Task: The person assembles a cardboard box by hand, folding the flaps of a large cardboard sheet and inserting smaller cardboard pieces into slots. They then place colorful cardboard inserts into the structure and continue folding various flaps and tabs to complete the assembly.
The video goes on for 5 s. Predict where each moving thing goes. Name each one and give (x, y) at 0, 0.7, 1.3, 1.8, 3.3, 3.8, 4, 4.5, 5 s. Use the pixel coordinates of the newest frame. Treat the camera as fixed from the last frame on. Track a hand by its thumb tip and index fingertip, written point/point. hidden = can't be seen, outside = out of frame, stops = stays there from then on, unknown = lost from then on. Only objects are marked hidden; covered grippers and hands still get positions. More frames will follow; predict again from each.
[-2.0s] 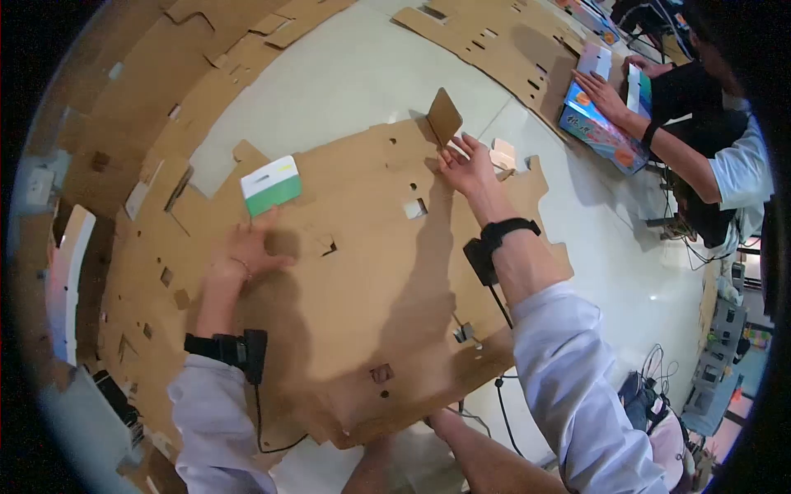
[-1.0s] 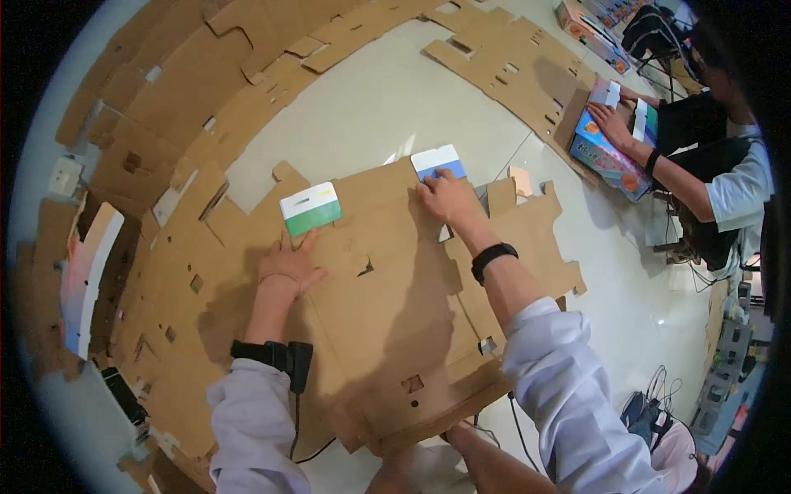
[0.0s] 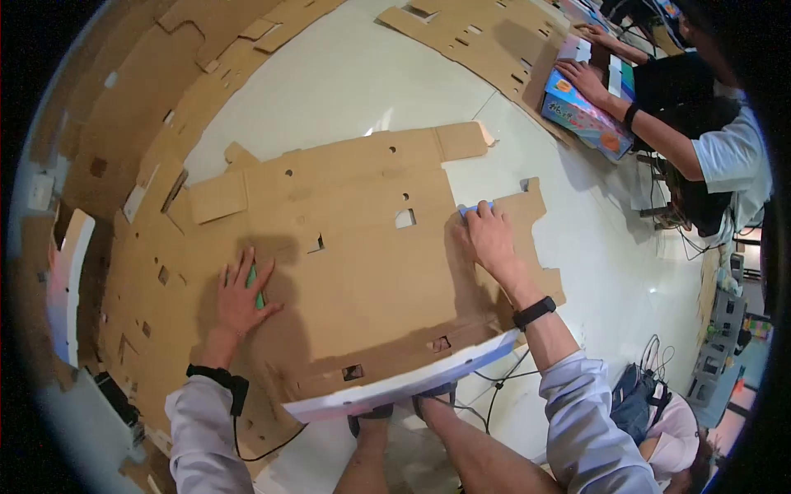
die-cut cardboard box sheet: (371, 272) (374, 276) (373, 284) (375, 287) (368, 249) (357, 244) stops
left hand: (280, 308)/(270, 264) (287, 317)/(276, 270) (224, 250)/(227, 249) (309, 232)/(284, 205) (181, 382)/(194, 363) (267, 299)/(243, 271) (272, 292)/(232, 265) (256, 297)/(231, 272) (335, 289)/(296, 262)
right hand: (463, 227)/(473, 215) (463, 145)/(456, 155) (426, 235)/(437, 200) (424, 237)/(439, 204) (558, 286)/(535, 277) (471, 275)/(480, 231) (453, 267)/(477, 235) (483, 252)/(480, 245) (412, 274)/(444, 243)

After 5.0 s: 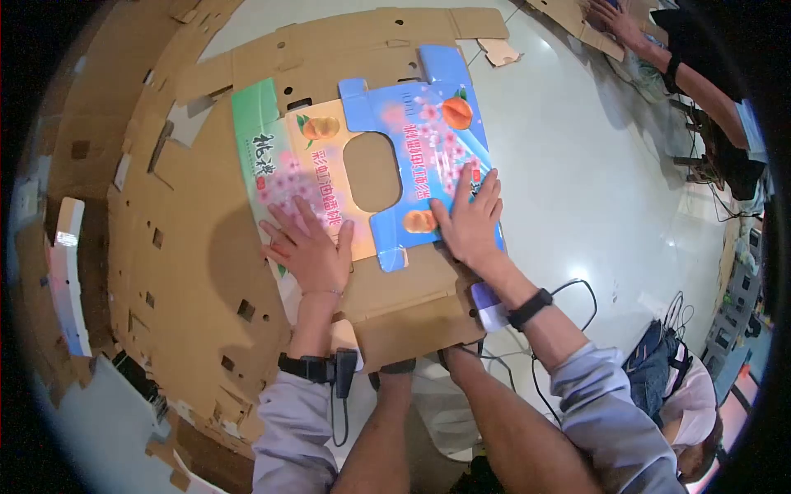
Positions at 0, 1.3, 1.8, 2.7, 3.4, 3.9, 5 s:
die-cut cardboard box sheet: (371, 173) (580, 163) (553, 173) stops
die-cut cardboard box sheet: (192, 253) (192, 253) (192, 253) (175, 293) (231, 210) (280, 160) (333, 199)
left hand: (345, 225)/(296, 199) (297, 139)/(340, 136) (275, 276)/(242, 262) (307, 345)/(269, 331) (229, 418)/(235, 405) (247, 352)/(229, 339) (314, 330)/(303, 318)
right hand: (435, 204)/(472, 168) (662, 280)/(648, 270) (633, 216)/(640, 202) (348, 309)/(331, 277) (418, 341)/(432, 320) (524, 227)/(520, 204) (465, 248)/(471, 236)

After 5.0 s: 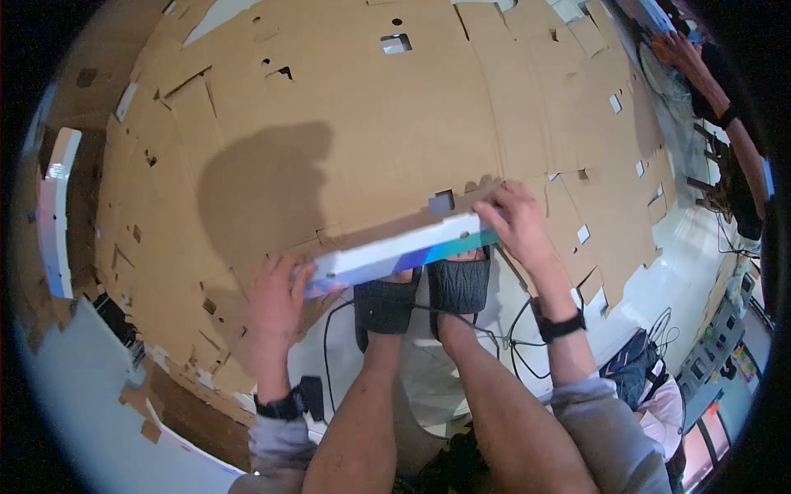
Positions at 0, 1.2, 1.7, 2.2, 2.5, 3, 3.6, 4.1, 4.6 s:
die-cut cardboard box sheet: (358, 130) (351, 126) (356, 124) (351, 161) (372, 145) (370, 131) (366, 139) (334, 161) (344, 152)
left hand: (308, 277)/(298, 263) (364, 214)/(337, 203) (375, 252)/(350, 234) (245, 344)/(253, 334) (255, 327)/(255, 318) (232, 256)/(189, 242) (234, 243)/(199, 213) (241, 254)/(210, 222) (246, 249)/(215, 221)
right hand: (481, 212)/(488, 202) (406, 201)/(435, 175) (421, 193)/(439, 187) (577, 212)/(562, 200) (544, 172)/(546, 172) (535, 151)/(581, 121) (517, 140)/(529, 135) (518, 156)/(535, 119) (508, 163)/(534, 118)

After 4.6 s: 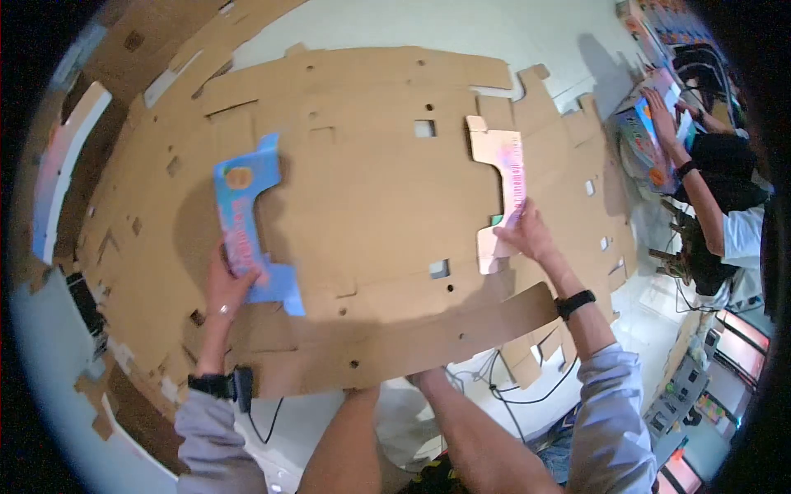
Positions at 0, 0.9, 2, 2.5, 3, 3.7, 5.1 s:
die-cut cardboard box sheet: (377, 204) (390, 194) (405, 187) (403, 202) (419, 215) (419, 217) (404, 194)
left hand: (254, 270)/(227, 235) (271, 302)/(273, 301) (264, 98)/(289, 111) (302, 92)/(313, 133) (363, 122)/(344, 138) (387, 203)/(374, 159) (213, 82)/(219, 94)
right hand: (498, 233)/(525, 197) (530, 268)/(526, 250) (520, 108)/(499, 123) (493, 107)/(485, 139) (476, 131)/(478, 122) (437, 191)/(459, 155) (551, 74)/(534, 74)

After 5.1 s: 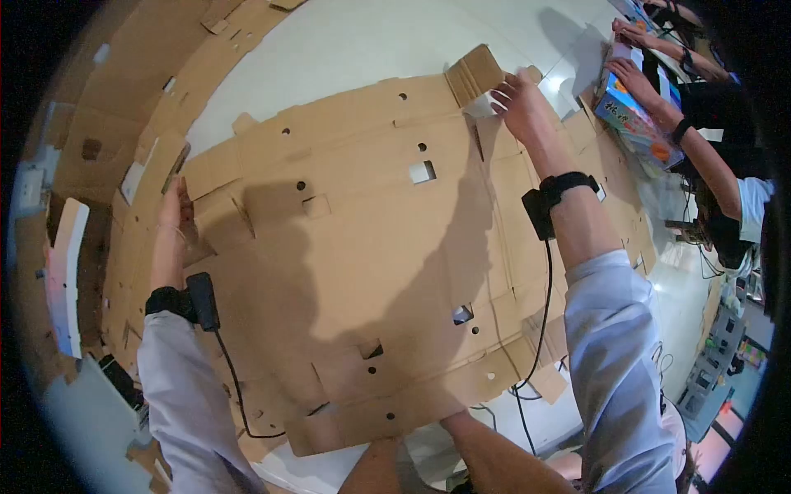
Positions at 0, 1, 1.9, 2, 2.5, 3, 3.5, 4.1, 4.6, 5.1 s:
die-cut cardboard box sheet: (377, 253) (380, 265) (391, 281) (394, 279) (393, 251) (393, 249) (347, 265) (342, 263) (291, 278) (321, 300)
left hand: (176, 176)/(187, 183) (287, 223)/(273, 201) (342, 276)/(333, 234) (341, 277)/(333, 235) (204, 291)/(172, 264) (315, 316)/(280, 291) (273, 355)/(243, 345) (241, 365)/(219, 366) (233, 362)/(217, 367) (184, 381)/(183, 392)
right hand: (511, 70)/(494, 74) (445, 165)/(446, 131) (438, 231)/(443, 191) (438, 228)/(443, 189) (561, 267)/(577, 248) (540, 270)/(537, 287) (497, 284)/(496, 270) (487, 283)/(491, 281) (484, 323)/(494, 311) (503, 363)/(503, 358)

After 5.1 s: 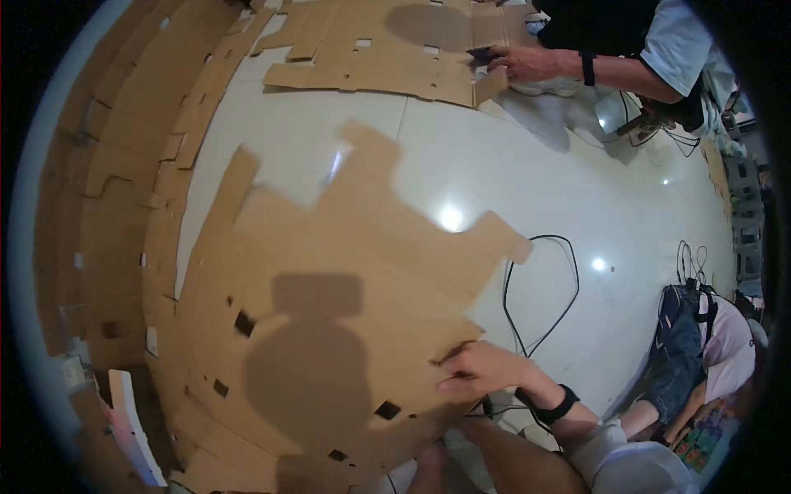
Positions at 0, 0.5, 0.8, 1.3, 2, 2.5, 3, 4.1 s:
die-cut cardboard box sheet: (297, 389) (293, 387) (368, 240) (495, 231) (474, 212) (474, 224) stops
die-cut cardboard box sheet: (189, 415) (189, 415) (189, 415) (189, 415) (189, 415) (189, 415) (189, 415) (231, 440)
left hand: (244, 471)/(248, 480) outside (126, 344)/(95, 303) (369, 319)/(360, 288) (403, 332)/(405, 302) (412, 337)/(406, 311) (361, 353)/(349, 340) outside
right hand: (445, 390)/(454, 382) (486, 430)/(490, 421) (533, 354)/(530, 347) (571, 308)/(561, 312) (539, 303)/(554, 289) (533, 407)/(542, 401) (418, 349)/(430, 348) (322, 463)/(320, 451)

